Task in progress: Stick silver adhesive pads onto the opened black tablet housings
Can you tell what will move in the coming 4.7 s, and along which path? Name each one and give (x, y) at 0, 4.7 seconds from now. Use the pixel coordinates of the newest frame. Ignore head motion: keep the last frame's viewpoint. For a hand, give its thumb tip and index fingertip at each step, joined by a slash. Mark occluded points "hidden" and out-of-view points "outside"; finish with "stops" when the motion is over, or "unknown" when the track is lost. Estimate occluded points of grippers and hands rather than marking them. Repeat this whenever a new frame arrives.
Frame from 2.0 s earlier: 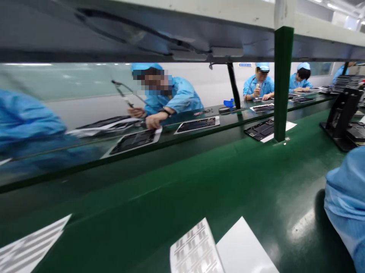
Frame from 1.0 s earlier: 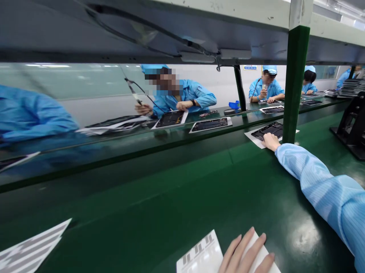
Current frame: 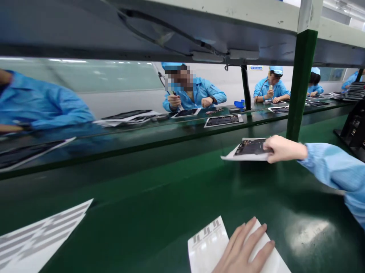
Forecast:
opened black tablet housing on white liner: (252, 148) (302, 209)
left hand: outside/(272, 246) outside/(252, 232)

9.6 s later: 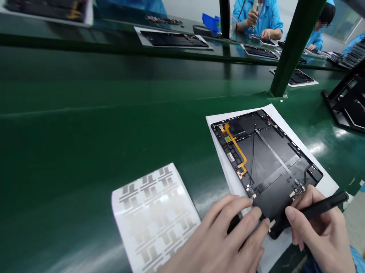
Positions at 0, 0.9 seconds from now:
black tweezers: (311, 212) (315, 225)
right hand: (285, 206)/(296, 229) (282, 218)/(293, 241)

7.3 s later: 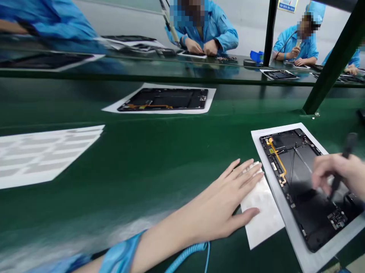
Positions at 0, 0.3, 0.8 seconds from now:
black tweezers: (341, 167) (271, 191) (276, 190)
left hand: (258, 210)/(268, 176) (256, 214)/(269, 180) (254, 224)/(268, 181)
right hand: (311, 159)/(313, 194) (258, 199)/(266, 206) (264, 197)/(275, 203)

